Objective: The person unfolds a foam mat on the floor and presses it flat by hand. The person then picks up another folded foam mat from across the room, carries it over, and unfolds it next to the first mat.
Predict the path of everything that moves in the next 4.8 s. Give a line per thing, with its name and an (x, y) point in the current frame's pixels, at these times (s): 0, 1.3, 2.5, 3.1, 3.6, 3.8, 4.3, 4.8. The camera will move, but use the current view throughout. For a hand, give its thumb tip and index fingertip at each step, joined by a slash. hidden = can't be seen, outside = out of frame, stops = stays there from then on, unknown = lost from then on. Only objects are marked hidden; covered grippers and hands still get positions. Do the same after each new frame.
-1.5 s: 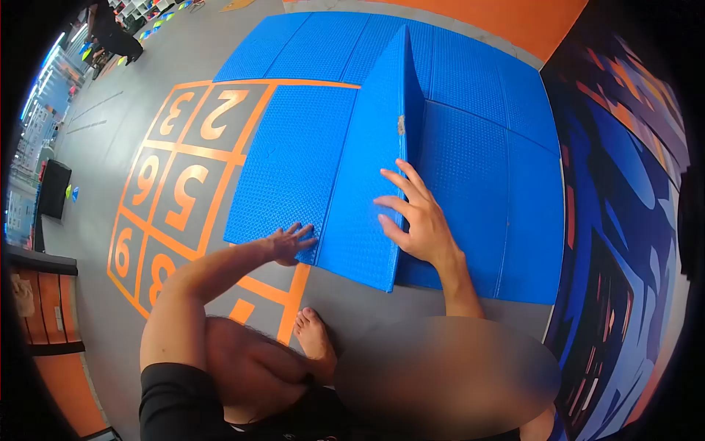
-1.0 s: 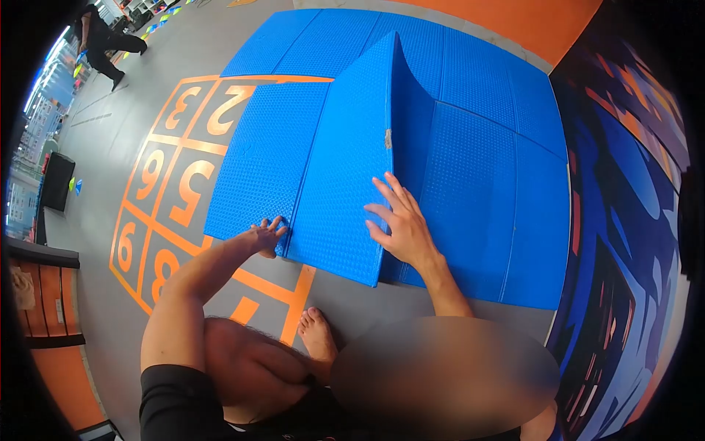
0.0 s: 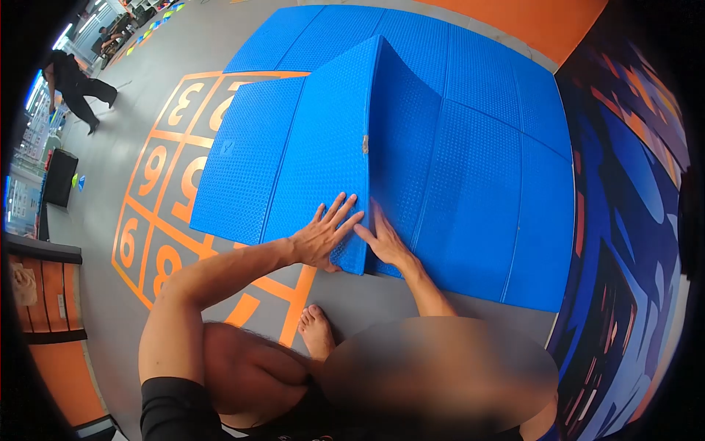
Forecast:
blue folding foam mat: (399, 160) (377, 166) stops
left hand: (337, 276)/(362, 212) (286, 246)/(309, 199) (302, 243)/(311, 201) (321, 237)/(335, 200) (358, 227)/(377, 179) (360, 226)/(379, 176) (362, 199)/(379, 173) (360, 201)/(380, 174)

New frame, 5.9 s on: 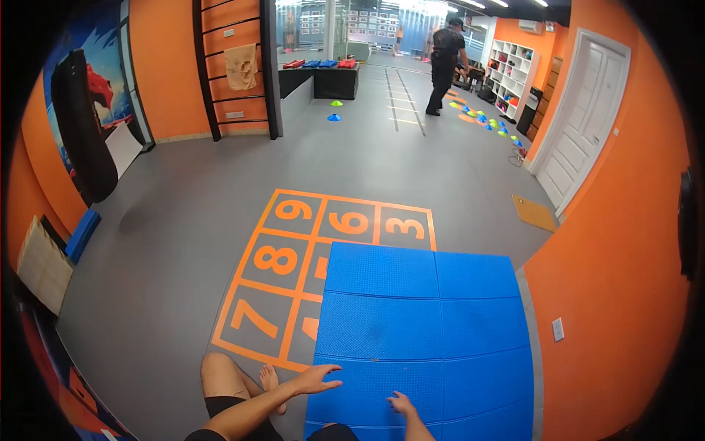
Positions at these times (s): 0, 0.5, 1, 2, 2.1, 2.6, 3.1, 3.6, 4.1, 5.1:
left hand: (342, 384)/(340, 367) (327, 376)/(327, 361) (321, 375)/(324, 357) (250, 338)/(271, 324) (237, 311)/(256, 299) (187, 264)/(204, 256) (185, 243)/(198, 239) (205, 196)/(209, 194) (146, 209)/(152, 209) (60, 200)/(62, 202)
right hand: (386, 399)/(394, 392) (366, 389)/(383, 372) (344, 386)/(364, 367) (295, 363)/(326, 341) (285, 336)/(331, 314) (328, 395)/(373, 367) (296, 285)/(329, 262) (289, 221)/(309, 199) (207, 173)/(220, 156) (93, 189)/(98, 178)

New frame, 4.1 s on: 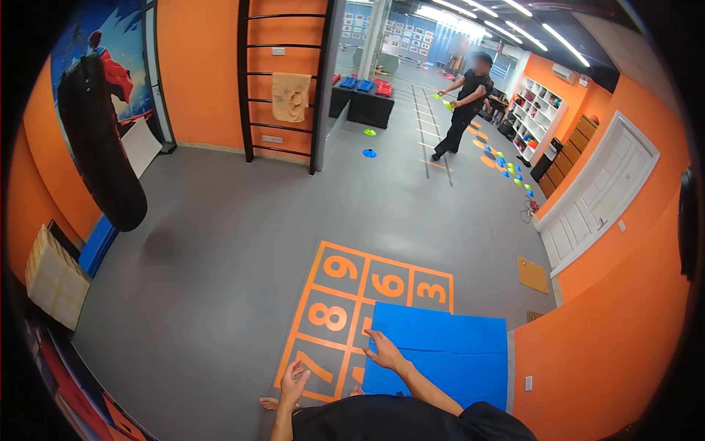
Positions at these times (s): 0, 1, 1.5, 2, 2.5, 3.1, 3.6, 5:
left hand: (308, 372)/(299, 361) (132, 318)/(130, 311) (101, 307)/(99, 310) (69, 304)/(70, 307) (54, 278)/(56, 280) (54, 245)/(56, 247) (56, 224)/(57, 225) (56, 214)/(57, 218)
right hand: (364, 349)/(366, 329) (176, 302)/(173, 284) (125, 267)/(121, 256) (92, 269)/(89, 259) (83, 256)/(83, 247) (81, 217)/(83, 209) (76, 204)/(78, 197) (75, 195)/(76, 192)

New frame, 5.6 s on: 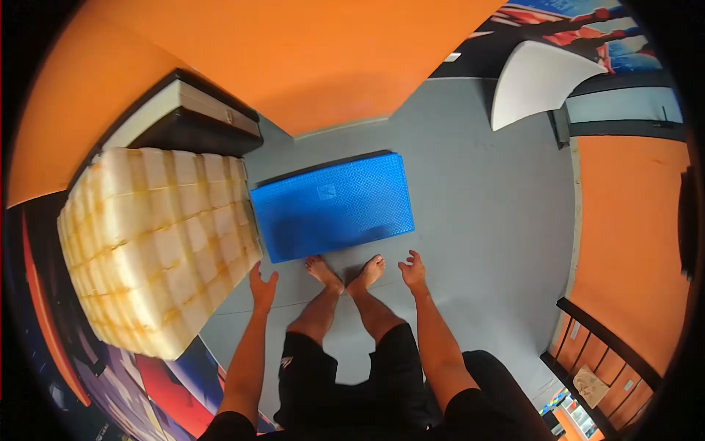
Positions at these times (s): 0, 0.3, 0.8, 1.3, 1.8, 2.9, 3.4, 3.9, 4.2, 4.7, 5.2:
blue folding foam mat: (334, 206) (335, 205) (337, 221) (357, 267) (365, 310) outside outside outside outside outside outside
left hand: (273, 271)/(256, 260) (276, 241)/(260, 239) (278, 247)/(271, 240) (279, 283)/(260, 268) (258, 296)/(245, 260) (326, 429)/(346, 421) outside outside outside outside outside
right hand: (399, 261)/(411, 246) (395, 230)/(411, 216) (397, 242)/(409, 239) (433, 295)/(444, 289) (449, 365)/(473, 353) outside outside outside outside outside outside

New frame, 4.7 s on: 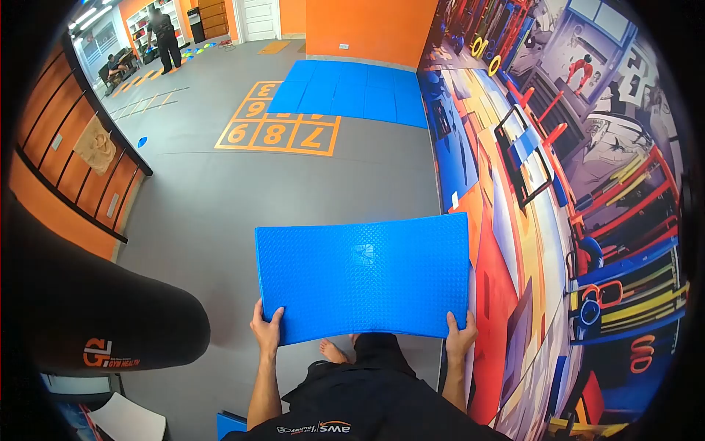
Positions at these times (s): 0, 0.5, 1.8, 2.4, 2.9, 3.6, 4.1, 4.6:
blue folding foam mat: (363, 278) (381, 203) (365, 111) (372, 92) (358, 85) (347, 96) (348, 120) (341, 136)
left hand: (281, 309)/(266, 297) (306, 232)/(291, 223) (306, 125)/(301, 117) (327, 94)/(321, 90) (320, 89)/(313, 86) (309, 101)/(302, 99) (316, 121)/(311, 119) (307, 136)/(306, 132)
right hand: (451, 313)/(458, 312) (461, 223)/(471, 221) (418, 117)/(426, 117) (417, 99)/(425, 98) (399, 81)/(404, 80) (380, 83)/(385, 83) (376, 115)/(380, 116) (372, 140)/(374, 139)

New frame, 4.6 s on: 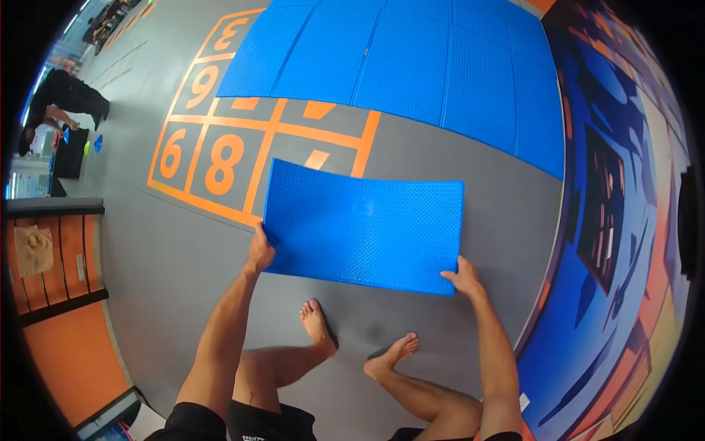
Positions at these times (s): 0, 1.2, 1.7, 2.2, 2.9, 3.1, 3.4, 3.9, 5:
blue folding foam mat: (361, 232) (385, 226) (378, 230) (376, 234) (376, 234) (376, 234) (373, 229) (356, 220) (400, 239)
left hand: (264, 243)/(263, 221) (332, 184)/(330, 156) (341, 211)/(343, 189) (332, 213)/(330, 200) (332, 214)/(330, 202) (325, 220)/(319, 210) (330, 249)/(320, 234) (317, 235)/(311, 199) (430, 261)/(441, 244)
right hand: (442, 273)/(449, 259) (386, 317)/(399, 319) (388, 361)/(394, 364) (382, 436)/outside (395, 424)/(390, 425) (396, 310)/(386, 277) (416, 259)/(440, 242) (380, 255)/(407, 239) (460, 273)/(474, 266)

